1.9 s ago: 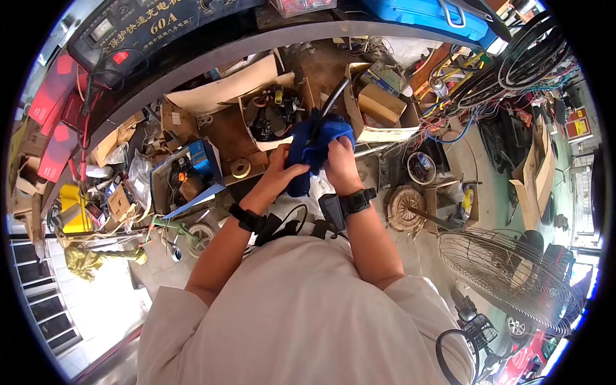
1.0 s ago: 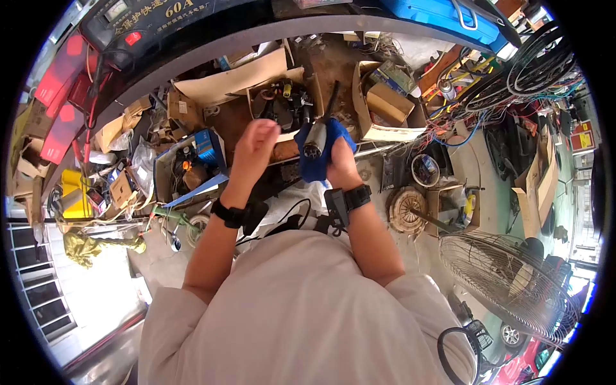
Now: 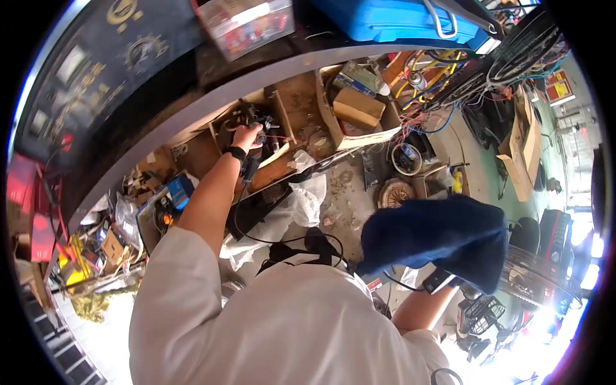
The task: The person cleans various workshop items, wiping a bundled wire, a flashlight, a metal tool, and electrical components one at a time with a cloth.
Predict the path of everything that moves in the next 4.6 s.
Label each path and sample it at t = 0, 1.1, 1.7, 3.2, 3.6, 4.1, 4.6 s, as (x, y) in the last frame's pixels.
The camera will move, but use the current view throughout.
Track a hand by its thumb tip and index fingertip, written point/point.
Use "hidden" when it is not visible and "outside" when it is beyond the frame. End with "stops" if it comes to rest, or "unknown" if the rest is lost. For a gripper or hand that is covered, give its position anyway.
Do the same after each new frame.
blue cleaning cloth: (438, 239) hidden hidden (412, 179) (404, 189) (311, 208) (267, 202)
silver metal clamp tool: (445, 13) (445, 13) (445, 13) (369, 192) (347, 230) (279, 249) (242, 259)
left hand: (261, 125)/(257, 129) (279, 130)/(271, 123) (452, 56)/(453, 62) (343, 231)/(358, 196) (322, 277)/(320, 240) (265, 298)/(265, 267) (237, 301)/(235, 271)

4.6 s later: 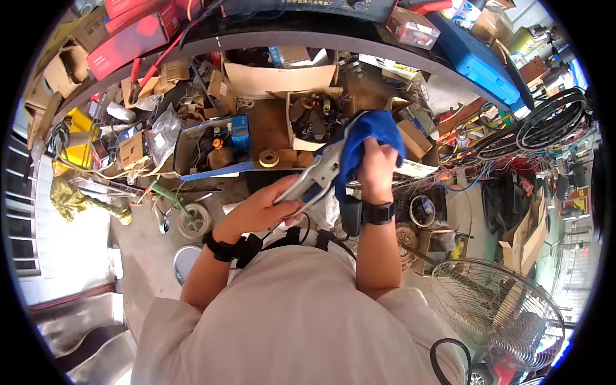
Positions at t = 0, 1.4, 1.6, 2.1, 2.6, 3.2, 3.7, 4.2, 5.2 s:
blue cleaning cloth: (368, 137) (378, 127) (373, 130) (374, 131) (386, 145) (399, 133) (390, 135) (383, 135) (370, 156)
silver metal clamp tool: (321, 174) (348, 132) (347, 122) (348, 115) (360, 129) (358, 131) (355, 114) (359, 123) (349, 141)
left hand: (300, 207)/(311, 180) (338, 171)/(340, 136) (344, 168)/(345, 137) (347, 169)/(347, 140) (350, 176)/(358, 145) (349, 184)/(357, 149) (358, 179)/(362, 145) (367, 173)/(361, 128) (356, 137)/(351, 131)
right hand: (363, 133)/(362, 123) (374, 120)/(367, 113) (363, 126)/(364, 113) (366, 130)/(367, 117) (389, 132)/(379, 115) (398, 127)/(393, 117) (377, 136)/(379, 123) (376, 132)/(370, 120) (375, 140)/(361, 136)

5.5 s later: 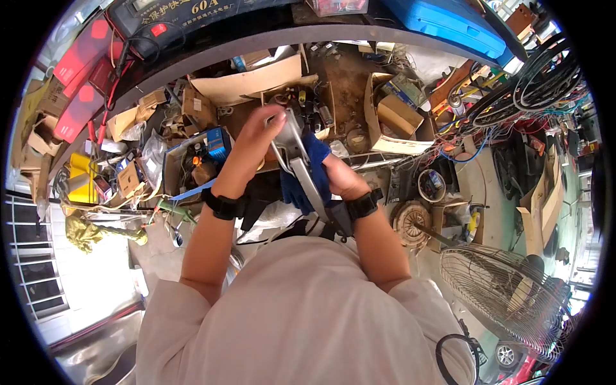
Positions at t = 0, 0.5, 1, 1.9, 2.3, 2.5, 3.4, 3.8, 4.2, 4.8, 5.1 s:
blue cleaning cloth: (312, 168) (297, 155) (311, 160) (315, 150) (314, 148) (302, 156) (441, 147) (412, 173) (414, 188) (454, 151) (472, 132)
silver metal clamp tool: (294, 154) (262, 134) (250, 139) (284, 137) (285, 163) (276, 130) (278, 140) (291, 120) (303, 125) (299, 104) (299, 104)
left hand: (280, 114)/(279, 111) (248, 112)/(252, 112) (230, 124)/(238, 114) (284, 170)/(280, 136) (293, 171)/(282, 147) (286, 162)/(275, 140) (279, 133)/(277, 138) (287, 103)/(287, 107) (303, 97)/(292, 97) (371, 98)/(373, 88) unknown
right hand: (310, 144)/(293, 139) (283, 161)/(281, 157) (306, 161)/(294, 158) (295, 147)/(296, 137) (296, 160)/(291, 149) (288, 166)/(284, 154) (447, 143)/(435, 120) (446, 195)/(435, 177) (445, 197)/(436, 183) (484, 159)/(472, 139) (488, 124)/(470, 110)

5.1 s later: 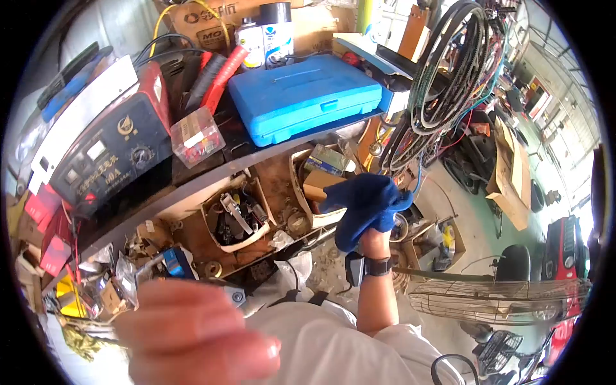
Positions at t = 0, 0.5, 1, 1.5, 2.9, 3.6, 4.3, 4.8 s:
blue cleaning cloth: (366, 204) (374, 202) (325, 200) (279, 218) (183, 286) (189, 279) (190, 275) (182, 274)
orange electrical component with wires and connectors: (161, 281) (161, 281) (161, 281) (161, 281) (121, 284) (107, 284) (172, 297) (161, 306)
left hand: (246, 342)/outside (347, 187)/(359, 157) (332, 253)/(313, 205) (275, 272)/(231, 227) (123, 285)/(120, 279) (110, 284)/(107, 280) (176, 300)/(165, 290) (166, 308)/(154, 299)
right hand: (380, 189)/(360, 181) (386, 185)/(377, 174) (327, 203)/(318, 188) (277, 221)/(264, 213) (184, 282)/(182, 284) (184, 284)/(182, 282) (189, 279)/(183, 278) (182, 270)/(177, 266)

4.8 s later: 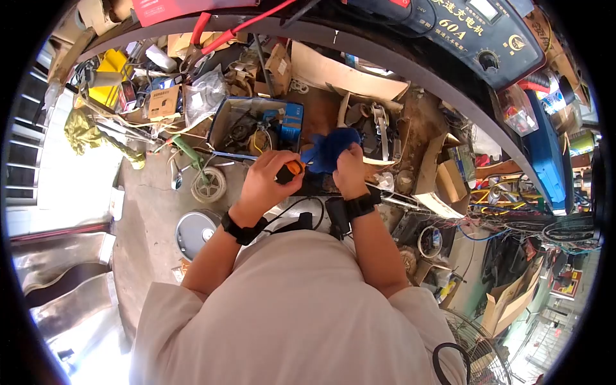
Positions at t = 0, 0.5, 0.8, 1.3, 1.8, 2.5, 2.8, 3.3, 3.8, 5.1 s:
blue cleaning cloth: (330, 149) (307, 162) (307, 147) (282, 148) (273, 163) (305, 170) (282, 169) (276, 135) (315, 135) (377, 167)
orange electrical component with wires and connectors: (293, 168) (295, 147) (292, 165) (255, 175) (219, 137) (198, 110) (229, 112) (240, 126) (297, 123) (359, 142)
left hand: (297, 174)/(297, 157) (299, 153)/(296, 135) (297, 173)/(296, 154) (263, 183)/(257, 164) (218, 144)/(211, 131) (190, 116)/(190, 104) (214, 114)/(222, 97) (218, 133)/(222, 131) (294, 154)/(288, 148) (361, 139)/(355, 135)
right hand: (335, 145)/(334, 137) (311, 139)/(299, 135) (306, 139)/(298, 135) (286, 138)/(280, 128) (291, 134)/(271, 138) (316, 144)/(299, 142) (295, 144)/(276, 145) (267, 137)/(264, 129) (309, 143)/(304, 135) (396, 153)/(382, 142)

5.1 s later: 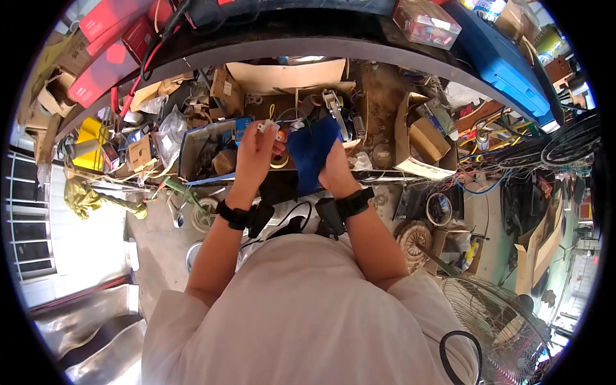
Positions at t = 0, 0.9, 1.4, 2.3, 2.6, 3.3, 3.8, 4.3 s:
blue cleaning cloth: (312, 149) (313, 144) (326, 145) (324, 150) (297, 151) (324, 147) (339, 147) (309, 152)
orange electrical component with wires and connectors: (276, 133) (317, 122) (310, 132) (258, 129) (339, 138) (317, 141) (298, 133) (295, 130)
left hand: (275, 130)/(273, 127) (298, 162)/(292, 158) (299, 162)/(295, 159) (266, 134)/(265, 133) (301, 160)/(298, 158) (291, 166)/(288, 166) (274, 149)/(272, 145) (294, 154)/(296, 125)
right hand: (327, 129)/(308, 124) (305, 144)/(299, 138) (325, 136)/(318, 130) (330, 137)/(316, 134) (307, 144)/(301, 147) (337, 134)/(335, 131) (348, 127)/(338, 120) (309, 147)/(301, 138)

